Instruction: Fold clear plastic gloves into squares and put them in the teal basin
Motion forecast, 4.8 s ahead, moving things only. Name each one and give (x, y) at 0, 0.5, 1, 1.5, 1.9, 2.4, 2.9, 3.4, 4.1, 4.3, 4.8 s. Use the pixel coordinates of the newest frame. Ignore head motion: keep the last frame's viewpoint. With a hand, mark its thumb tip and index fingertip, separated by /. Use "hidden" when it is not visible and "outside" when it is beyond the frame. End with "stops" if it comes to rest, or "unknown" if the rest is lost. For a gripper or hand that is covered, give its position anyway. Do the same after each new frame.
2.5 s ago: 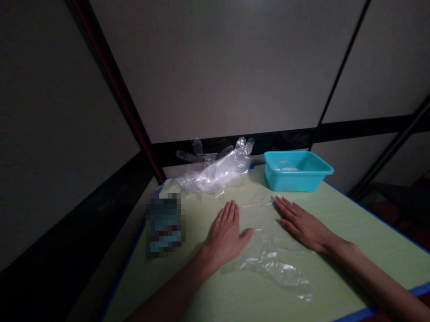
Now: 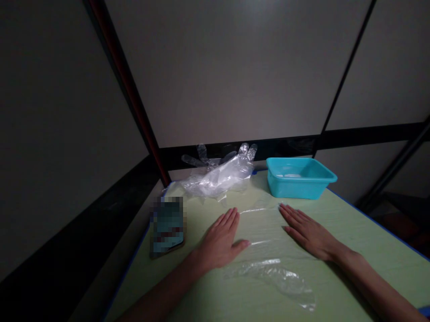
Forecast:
right hand: (285, 229)/(278, 208) (298, 224)/(292, 205) (290, 238)/(287, 212) (288, 283)/(284, 240) (296, 294)/(291, 245) (302, 296)/(298, 245) stops

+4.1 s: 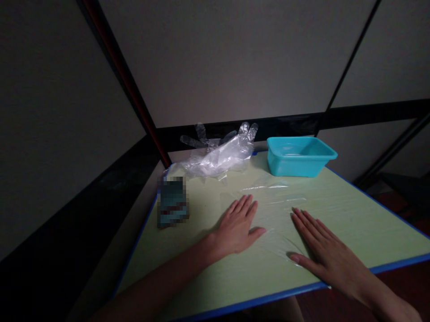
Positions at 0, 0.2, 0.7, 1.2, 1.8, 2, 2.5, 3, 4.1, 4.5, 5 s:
clear plastic glove: (270, 217) (270, 217) (270, 218) (268, 217) (268, 218) (266, 218) (266, 218) (261, 212) stops
left hand: (266, 231)/(258, 204) (264, 235)/(257, 204) (250, 220)/(244, 195) (246, 219)/(237, 238) (248, 222)/(236, 240) (245, 217)/(236, 235) (243, 211)/(242, 224) (240, 204)/(241, 219) (287, 267)/(274, 224) (291, 281)/(272, 226) (291, 278)/(273, 226)

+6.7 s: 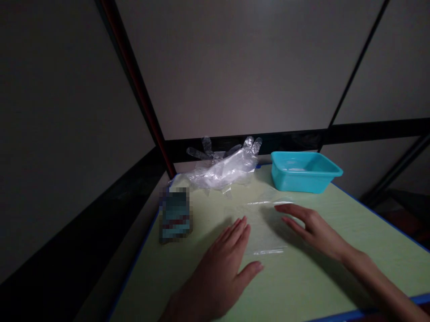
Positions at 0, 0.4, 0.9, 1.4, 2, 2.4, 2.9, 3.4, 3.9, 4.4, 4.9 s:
left hand: (258, 266)/(253, 228) (257, 224)/(265, 220) (258, 227)/(265, 220) (256, 222)/(264, 217) (250, 217)/(254, 198) (251, 219)/(259, 204) (254, 222)/(258, 201) (258, 223)/(261, 203) (259, 226)/(261, 205) (255, 227)/(253, 206) (248, 222)/(239, 199)
right hand: (284, 220)/(273, 211) (268, 195)/(262, 193) (272, 196)/(265, 193) (272, 198)/(265, 192) (280, 197)/(269, 188) (294, 210)/(272, 199) (288, 213)/(265, 206) (282, 201)/(269, 195) (275, 206)/(271, 206) (277, 208)/(272, 207) (279, 197)/(278, 200)

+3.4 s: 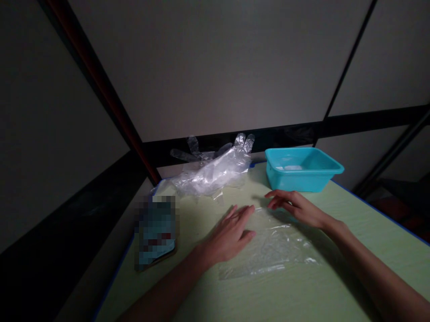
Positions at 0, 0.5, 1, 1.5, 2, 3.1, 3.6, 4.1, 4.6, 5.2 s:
left hand: (255, 234)/(258, 210) (256, 236)/(257, 211) (252, 239)/(248, 212) (244, 232)/(232, 205) (256, 241)/(250, 213) (264, 235)/(262, 206) (262, 231)/(259, 209) unknown
right hand: (281, 205)/(266, 199) (273, 212)/(269, 212) (275, 214)/(270, 213) (278, 202)/(276, 205) (275, 202)/(270, 206) (273, 203)/(270, 201) (271, 202)/(271, 200) (269, 201)/(271, 197) (280, 196)/(280, 190) (288, 206)/(275, 203)

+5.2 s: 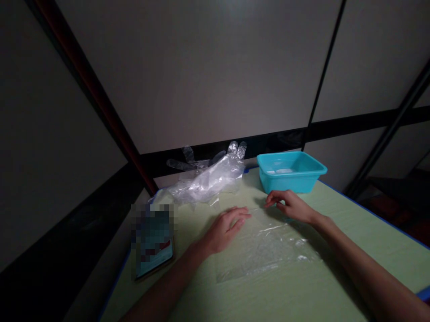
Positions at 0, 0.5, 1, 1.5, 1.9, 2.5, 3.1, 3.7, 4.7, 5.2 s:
clear plastic glove: (259, 241) (259, 242) (263, 260) (277, 274) (284, 278) (272, 266) (270, 264) (270, 264) (268, 260) (268, 259)
left hand: (245, 220)/(252, 217) (251, 233)/(254, 236) (259, 253)/(262, 255) (272, 284)/(270, 284) (278, 291)/(277, 287) (226, 215)/(232, 212) (239, 215)/(253, 218) (242, 221)/(254, 221) (222, 208)/(242, 218) (241, 224)/(254, 230)
right hand: (280, 207)/(268, 206) (282, 211)/(265, 211) (275, 216)/(256, 216) (261, 232)/(237, 224) (251, 247)/(231, 240) (271, 207)/(262, 202) (272, 216)/(282, 229) (262, 227)/(278, 239) (296, 251)/(307, 256) (341, 308)/outside

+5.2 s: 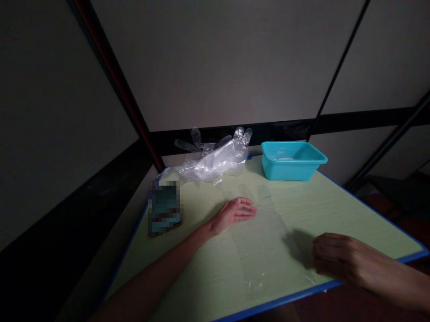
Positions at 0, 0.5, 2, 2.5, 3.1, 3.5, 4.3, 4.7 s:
clear plastic glove: (261, 232) (263, 233) (261, 233) (260, 234) (255, 228) (253, 213) (251, 202) (252, 205)
right hand: (317, 266)/(322, 283) (335, 281)/(331, 295) (330, 280)/(303, 271) (319, 268)/(293, 258) (299, 244)/(281, 237) (279, 202)/(275, 213) (269, 200)/(263, 194) (267, 201)/(262, 192)

